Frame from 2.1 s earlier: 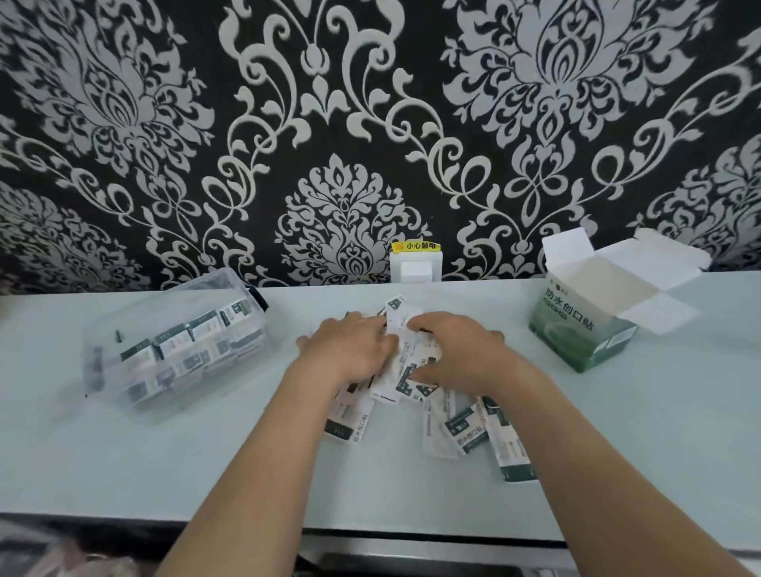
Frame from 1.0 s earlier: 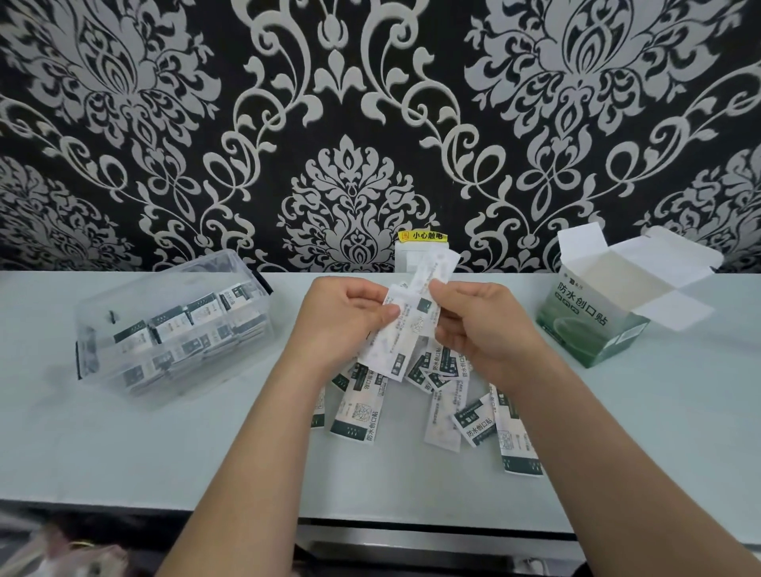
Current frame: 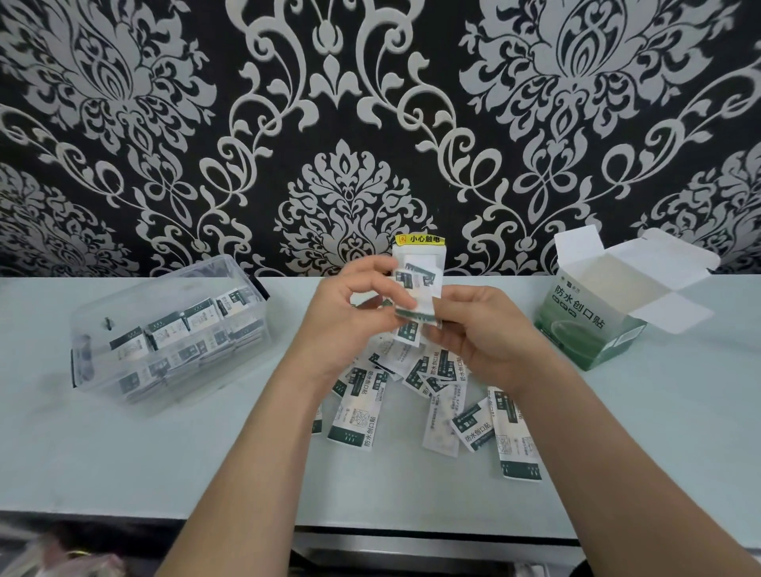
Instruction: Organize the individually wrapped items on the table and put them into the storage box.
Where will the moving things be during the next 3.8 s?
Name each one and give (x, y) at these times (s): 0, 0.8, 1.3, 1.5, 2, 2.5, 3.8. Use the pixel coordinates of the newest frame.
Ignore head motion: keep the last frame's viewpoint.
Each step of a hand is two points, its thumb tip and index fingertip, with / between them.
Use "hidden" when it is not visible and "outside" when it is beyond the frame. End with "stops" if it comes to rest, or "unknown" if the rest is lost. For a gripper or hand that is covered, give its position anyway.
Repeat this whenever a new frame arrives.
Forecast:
first stack of wrapped bandages: (415, 293) (424, 296) (393, 278) (398, 289) (414, 299) (465, 308) (402, 313)
left hand: (410, 320)/(415, 302) (389, 339)/(416, 301) (386, 272)/(388, 269) (390, 287)/(384, 268) (418, 286)/(411, 246) (422, 346)/(400, 315) (380, 294)/(396, 273)
right hand: (418, 305)/(410, 303) (455, 267)/(445, 256) (416, 285)/(395, 293) (408, 292)/(385, 305) (405, 309)/(393, 314) (464, 298)/(451, 330) (411, 290)/(400, 309)

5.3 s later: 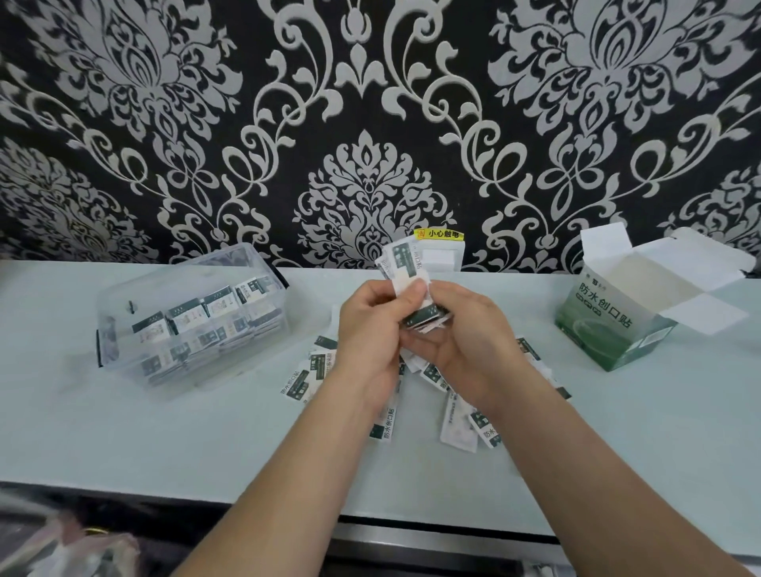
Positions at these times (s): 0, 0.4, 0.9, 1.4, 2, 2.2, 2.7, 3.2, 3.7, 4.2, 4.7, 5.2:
first stack of wrapped bandages: (411, 283) (394, 296) (383, 346) (344, 305) (186, 258) (170, 273) (168, 327) (162, 344) (168, 338) (138, 334) stops
second stack of wrapped bandages: hidden hidden hidden hidden hidden hidden hidden hidden hidden hidden (420, 327) (439, 337)
left hand: (425, 289)/(415, 286) (407, 250)/(388, 218) (381, 256)/(365, 309) (374, 344)/(373, 273) (176, 249)/(178, 229) (162, 278)/(172, 253) (153, 307)/(169, 290) (144, 324)/(170, 319) (149, 363)/(163, 323) (315, 340)/(320, 308) (425, 341)/(403, 317) (437, 347)/(423, 339)
right hand: (419, 288)/(400, 282) (397, 303)/(394, 306) (365, 329)/(356, 335) (332, 296)/(317, 309) (181, 292)/(188, 282) (152, 303)/(175, 305) (176, 333)/(183, 313) (178, 328)/(179, 333) (172, 317)/(169, 333) (328, 293)/(318, 301) (441, 363)/(437, 306) (455, 363)/(449, 299)

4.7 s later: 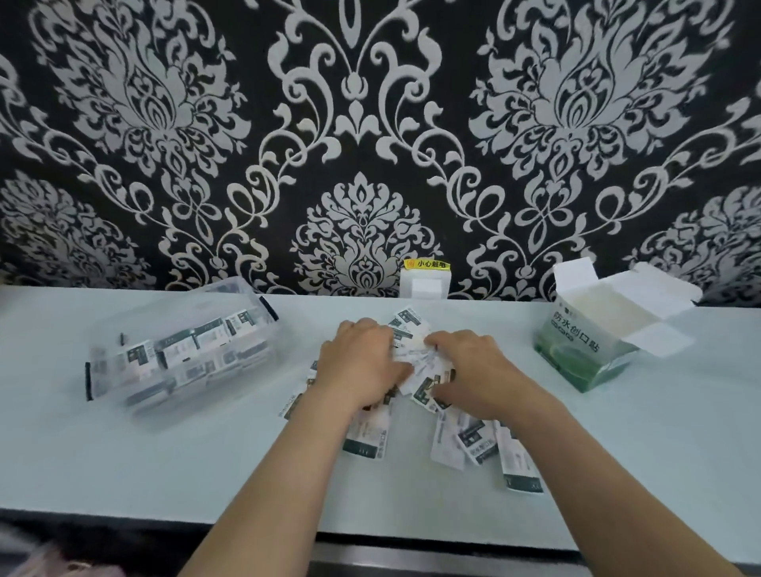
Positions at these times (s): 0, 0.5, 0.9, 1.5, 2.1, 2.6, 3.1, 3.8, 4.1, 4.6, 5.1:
second stack of wrapped bandages: (410, 351) (428, 361) (415, 336) (461, 355) (507, 333) (500, 345) (469, 316) (528, 352) (517, 352) (508, 341) (469, 315)
left hand: (415, 364)/(394, 342) (426, 370)/(413, 363) (406, 335)/(403, 326) (494, 414)/(488, 286) (468, 371)/(455, 343) (466, 368)/(462, 328) (481, 351)/(463, 312) (526, 387)/(500, 332) (519, 405)/(501, 349) (476, 363)/(486, 360) (441, 327)/(447, 315)
right hand: (430, 385)/(425, 332) (443, 385)/(436, 325) (440, 339)/(452, 317) (435, 337)/(423, 322) (507, 335)/(487, 329) (499, 359)/(488, 358) (448, 310)/(435, 316) (527, 372)/(525, 376) (515, 366)/(520, 378) (498, 356)/(511, 370) (448, 303)/(443, 311)

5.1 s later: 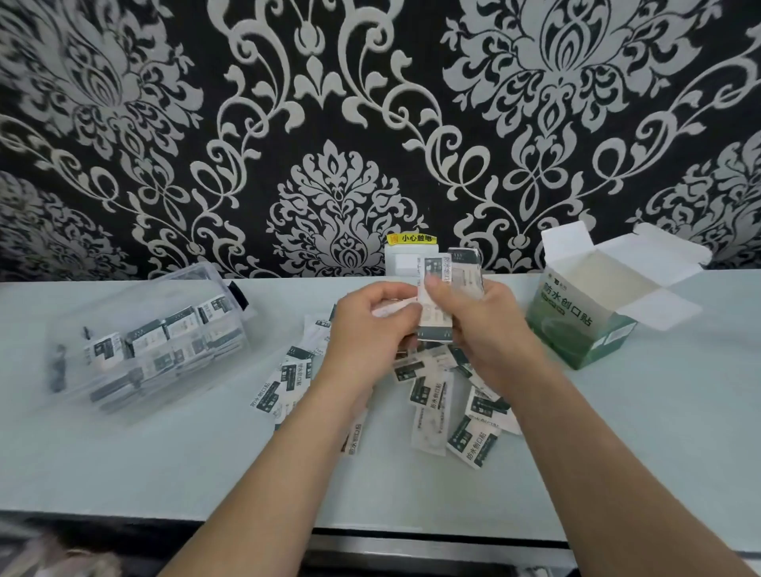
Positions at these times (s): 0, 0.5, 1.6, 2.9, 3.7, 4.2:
second stack of wrapped bandages: (447, 292) (399, 286) (390, 290) (384, 322) (265, 305) (115, 248)
left hand: (417, 306)/(423, 292) (370, 283)/(369, 284) (385, 286)/(384, 255) (421, 356)/(399, 289) (276, 291)/(302, 274) (167, 249)/(163, 266)
right hand: (423, 280)/(419, 289) (390, 275)/(382, 277) (401, 271)/(367, 277) (389, 331)/(363, 324) (300, 285)/(305, 274) (210, 271)/(193, 269)

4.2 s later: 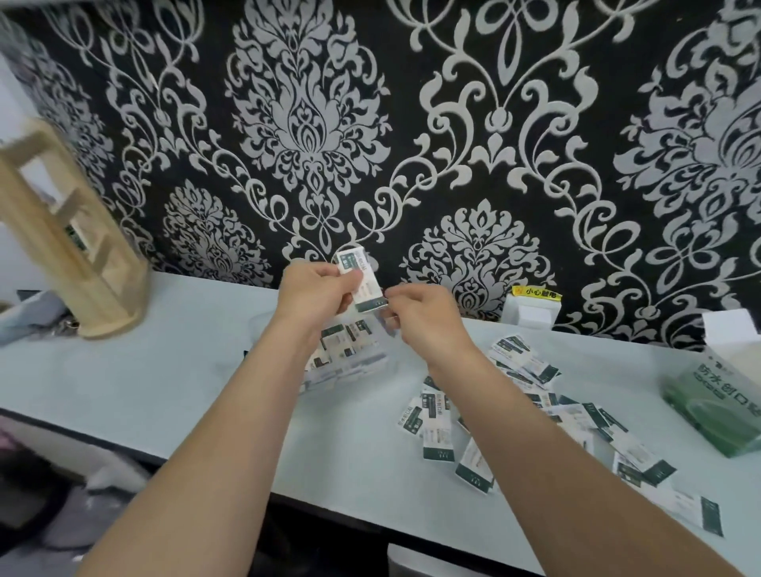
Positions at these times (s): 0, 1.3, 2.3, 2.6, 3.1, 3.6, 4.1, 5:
second stack of wrapped bandages: (360, 280) (354, 352) stops
third stack of wrapped bandages: hidden hidden (537, 415) (537, 415) (542, 415) (542, 424) (569, 376) (563, 379)
left hand: (358, 277)/(355, 292) (355, 304)/(374, 307) (509, 403)/(472, 358) (477, 384)/(467, 345) (479, 394)/(473, 360) (481, 396)/(492, 376) (477, 394)/(494, 378) (533, 354)/(583, 339)
right hand: (394, 302)/(377, 298) (411, 322)/(406, 306) (537, 446)/(526, 371) (534, 440)/(527, 374) (540, 427)/(544, 406) (540, 427)/(538, 405) (575, 387)/(574, 381) (549, 371)/(525, 368)

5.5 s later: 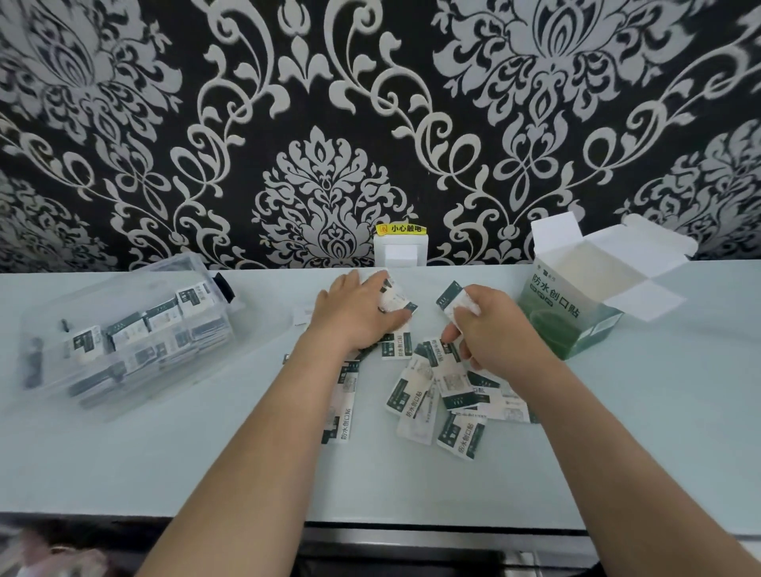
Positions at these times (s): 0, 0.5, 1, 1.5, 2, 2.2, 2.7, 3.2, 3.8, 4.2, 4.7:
third stack of wrapped bandages: (458, 306) (430, 298) (372, 304) (388, 336) (481, 303) (480, 305) (446, 295) (373, 307) (379, 310) (356, 307) (281, 273)
left hand: (409, 311)/(382, 270) (386, 301)/(391, 272) (351, 295)/(346, 287) (374, 311)/(376, 298) (397, 346)/(397, 308) (394, 331)/(401, 317) (447, 318)/(460, 315) (353, 282)/(367, 254) (395, 330)/(401, 294) (382, 328)/(380, 290) (289, 250)/(282, 272)
right hand: (461, 309)/(446, 315) (447, 288)/(435, 298) (358, 288)/(346, 293) (370, 290)/(344, 321) (471, 289)/(449, 304) (469, 289)/(446, 305) (437, 272)/(410, 284) (388, 287)/(366, 311) (403, 286)/(387, 292) (376, 294)/(363, 296) (287, 267)/(280, 290)

